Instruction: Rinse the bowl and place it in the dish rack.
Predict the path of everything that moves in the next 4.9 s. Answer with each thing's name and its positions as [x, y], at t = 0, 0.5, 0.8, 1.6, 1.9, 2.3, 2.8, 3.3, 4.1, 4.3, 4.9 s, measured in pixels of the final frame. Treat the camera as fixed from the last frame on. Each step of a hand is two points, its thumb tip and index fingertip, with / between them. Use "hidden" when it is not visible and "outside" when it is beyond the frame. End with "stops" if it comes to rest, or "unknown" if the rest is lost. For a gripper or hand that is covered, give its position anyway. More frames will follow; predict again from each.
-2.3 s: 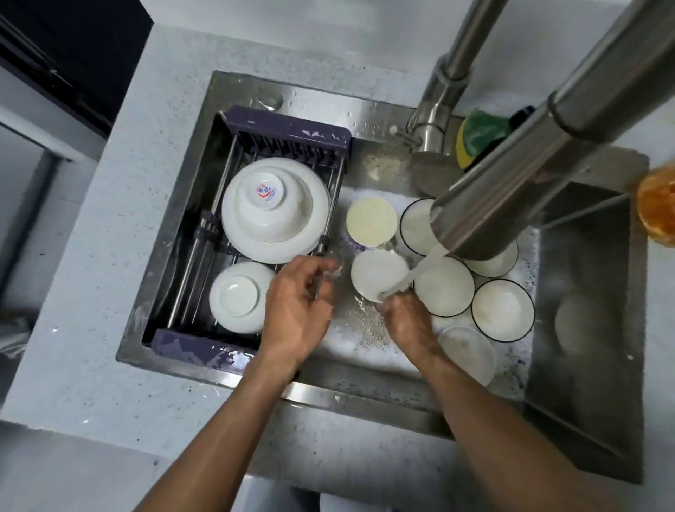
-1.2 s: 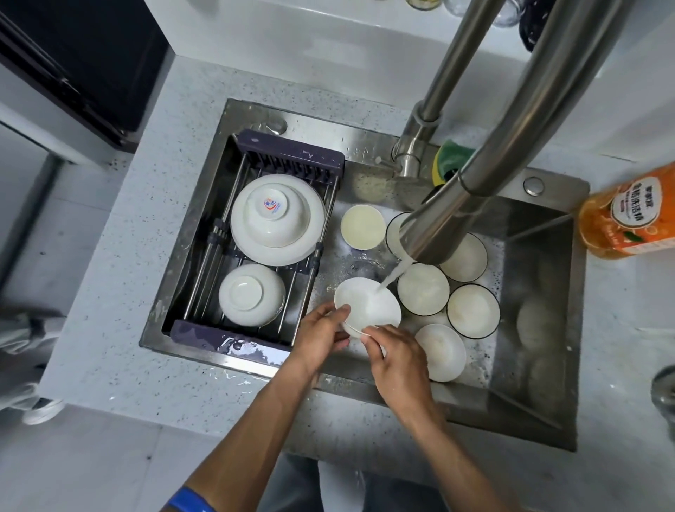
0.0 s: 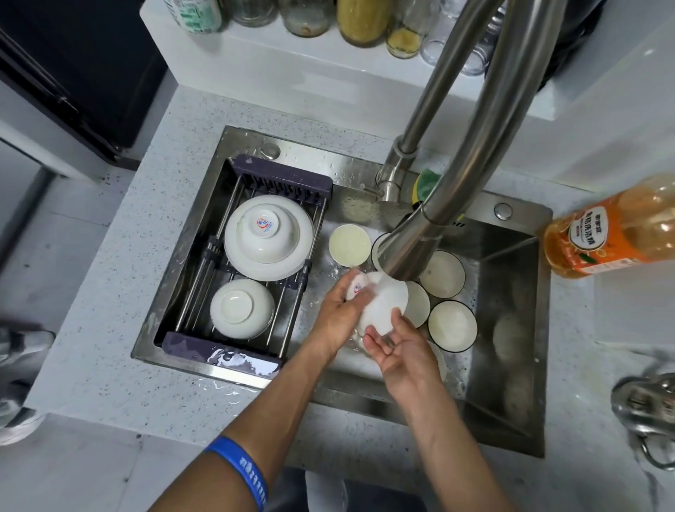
white bowl with red and blue logo on base: [378, 303] [357, 305] [360, 295] [383, 297] [374, 299] [371, 289] [377, 296] [346, 281] [356, 304] [366, 300] [383, 285]
left hand: [375, 287]/[369, 272] [341, 279]/[357, 282] [365, 326]/[375, 318] [343, 297]/[340, 283] [340, 300]/[346, 284] [345, 298]/[354, 286] [359, 281]/[367, 267] [328, 265]/[328, 258] [350, 282]/[360, 282] [370, 313]/[375, 302] [336, 298]/[334, 281]
right hand: [389, 310]/[385, 311] [379, 312]/[368, 317] [374, 325]/[371, 299] [374, 343]/[379, 341] [370, 341]/[374, 340] [382, 339]/[380, 334] [381, 336]/[376, 326] [359, 271]/[356, 279] [376, 295]/[364, 309] [381, 302]/[381, 283] [382, 327]/[380, 320]

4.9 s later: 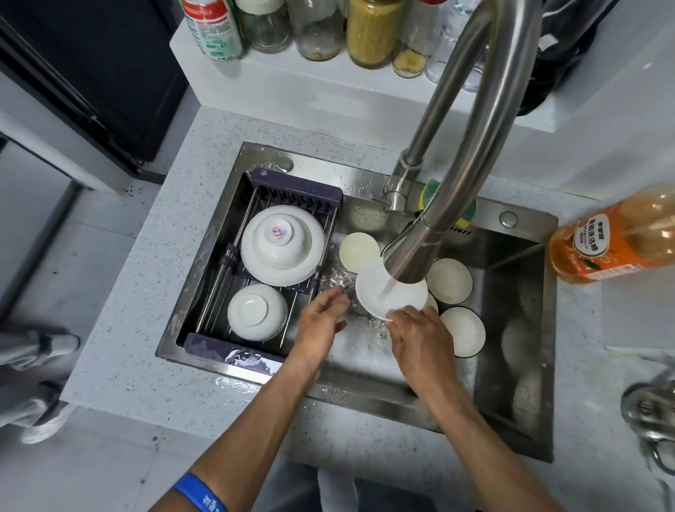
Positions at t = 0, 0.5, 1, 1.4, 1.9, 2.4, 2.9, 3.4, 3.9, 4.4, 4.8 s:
white bowl with red and blue logo on base: [390, 289] [383, 292] [384, 294] [390, 293] [370, 299] [273, 240] [287, 234] [281, 237] stops
yellow duck bowl with white interior: [431, 303] [431, 303] [431, 303] [431, 303] [431, 303] [431, 303] [431, 303] [431, 303] [408, 291] [347, 277] [365, 289]
left hand: [346, 301]/[343, 285] [341, 292]/[356, 291] [352, 288]/[366, 290] [354, 300]/[359, 289] [356, 299]/[352, 288] [289, 252]/[266, 221] [293, 237]/[275, 207] [350, 298]/[357, 291] [344, 318]/[352, 313] [336, 318]/[341, 305] [345, 306]/[347, 298]
right hand: [390, 329]/[388, 322] [380, 335]/[379, 329] [381, 335]/[380, 326] [397, 339]/[392, 327] [368, 323]/[372, 320] [366, 333]/[363, 330] [374, 342]/[373, 340] [392, 325]/[392, 320] [403, 332]/[400, 327] [354, 313]/[350, 309] [380, 336]/[376, 328]

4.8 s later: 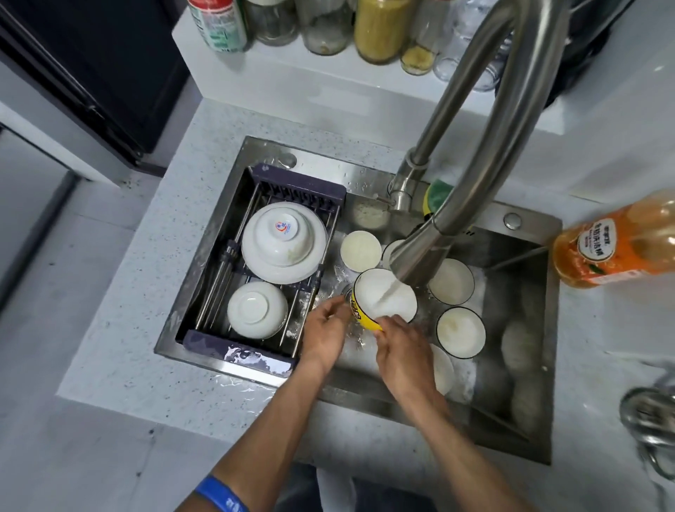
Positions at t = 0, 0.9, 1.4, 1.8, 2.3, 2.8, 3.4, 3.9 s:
yellow duck bowl with white interior: [383, 299] [405, 306] [415, 307] [391, 310] [381, 296] [391, 305] [396, 311] [397, 298]
left hand: [348, 305]/[350, 298] [355, 301]/[360, 291] [378, 284]/[382, 283] [353, 285]/[365, 293] [370, 331]/[376, 326] [350, 308]/[344, 287] [347, 300]/[353, 293] [353, 306]/[355, 289]
right hand: [382, 336]/[378, 328] [386, 328]/[382, 326] [406, 311]/[399, 315] [403, 327]/[397, 332] [375, 333]/[374, 318] [378, 352]/[386, 349] [384, 363]/[387, 354] [385, 358]/[389, 350]

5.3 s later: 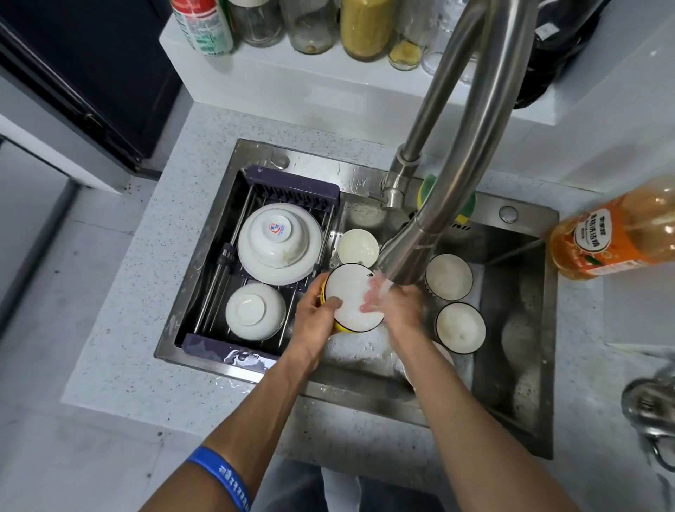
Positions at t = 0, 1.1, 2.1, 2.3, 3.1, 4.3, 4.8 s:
yellow duck bowl with white interior: [353, 299] [374, 308] [372, 310] [375, 307] [368, 313] [258, 308] [252, 312]
left hand: [334, 302]/[330, 273] [360, 303]/[363, 301] [357, 292]/[358, 290] [355, 288]/[362, 290] [379, 327]/[357, 288] [277, 334]/[246, 281] [358, 322]/[360, 302]
right hand: [382, 279]/[378, 285] [359, 339]/[364, 339] [396, 297]/[385, 298] [392, 296]/[386, 293] [380, 299]/[374, 297] [360, 330]/[356, 330] [399, 366]/[406, 366]

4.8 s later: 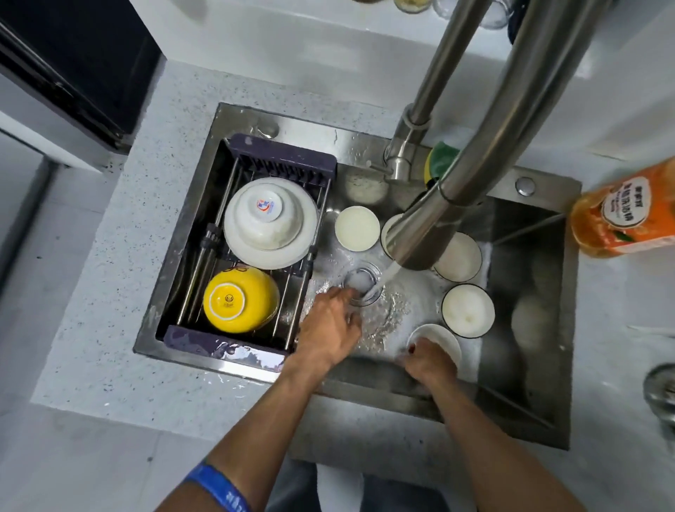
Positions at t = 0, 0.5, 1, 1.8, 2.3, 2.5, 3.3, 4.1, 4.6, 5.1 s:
white bowl with blue pattern: [437, 347] [399, 330] [366, 276] [374, 297] [399, 296] [395, 285] [386, 280] [397, 280] [356, 275] [367, 277]
left hand: [358, 309]/[360, 286] [343, 314]/[348, 295] [328, 305]/[331, 292] [353, 296]/[354, 275] [364, 272]/[374, 270] [364, 265]/[374, 264] [340, 274]/[348, 272] [381, 279]/[389, 270] [337, 294]/[349, 265] [348, 288]/[353, 257]
right hand: [403, 352]/[410, 352] [402, 333]/[404, 328] [373, 312]/[361, 298] [385, 301]/[387, 304] [413, 310]/[410, 310] [408, 303]/[404, 302] [394, 340]/[388, 317] [422, 284]/[422, 247] [372, 273]/[369, 268] [381, 292]/[377, 288]

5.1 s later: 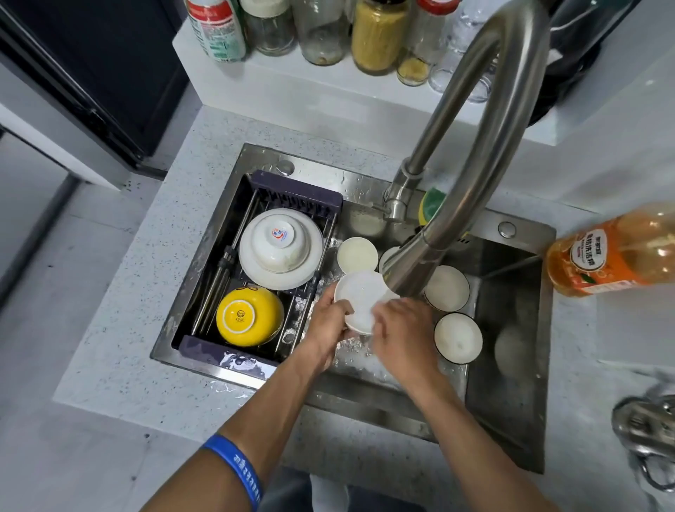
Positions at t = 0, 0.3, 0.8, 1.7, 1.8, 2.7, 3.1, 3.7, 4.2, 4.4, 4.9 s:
white bowl with blue pattern: [365, 301] [365, 293] [379, 308] [374, 303] [378, 296] [373, 312] [375, 310] [373, 305] [384, 307] [381, 294] [379, 302]
left hand: [348, 310]/[354, 284] [344, 283]/[356, 285] [358, 314]/[364, 299] [349, 304]/[355, 287] [350, 302]/[355, 291] [373, 287]/[366, 283] [349, 279]/[365, 290] [352, 299]/[356, 293] [348, 290]/[359, 287] [345, 291]/[354, 285] [345, 295]/[355, 291]
right hand: [377, 315]/[373, 312] [347, 307]/[341, 314] [387, 348]/[377, 339] [379, 361]/[366, 343] [384, 357]/[372, 337] [378, 302]/[379, 292] [385, 302]/[386, 287] [384, 360]/[362, 334] [383, 365]/[365, 336] [383, 351]/[365, 324] [374, 346]/[358, 322]

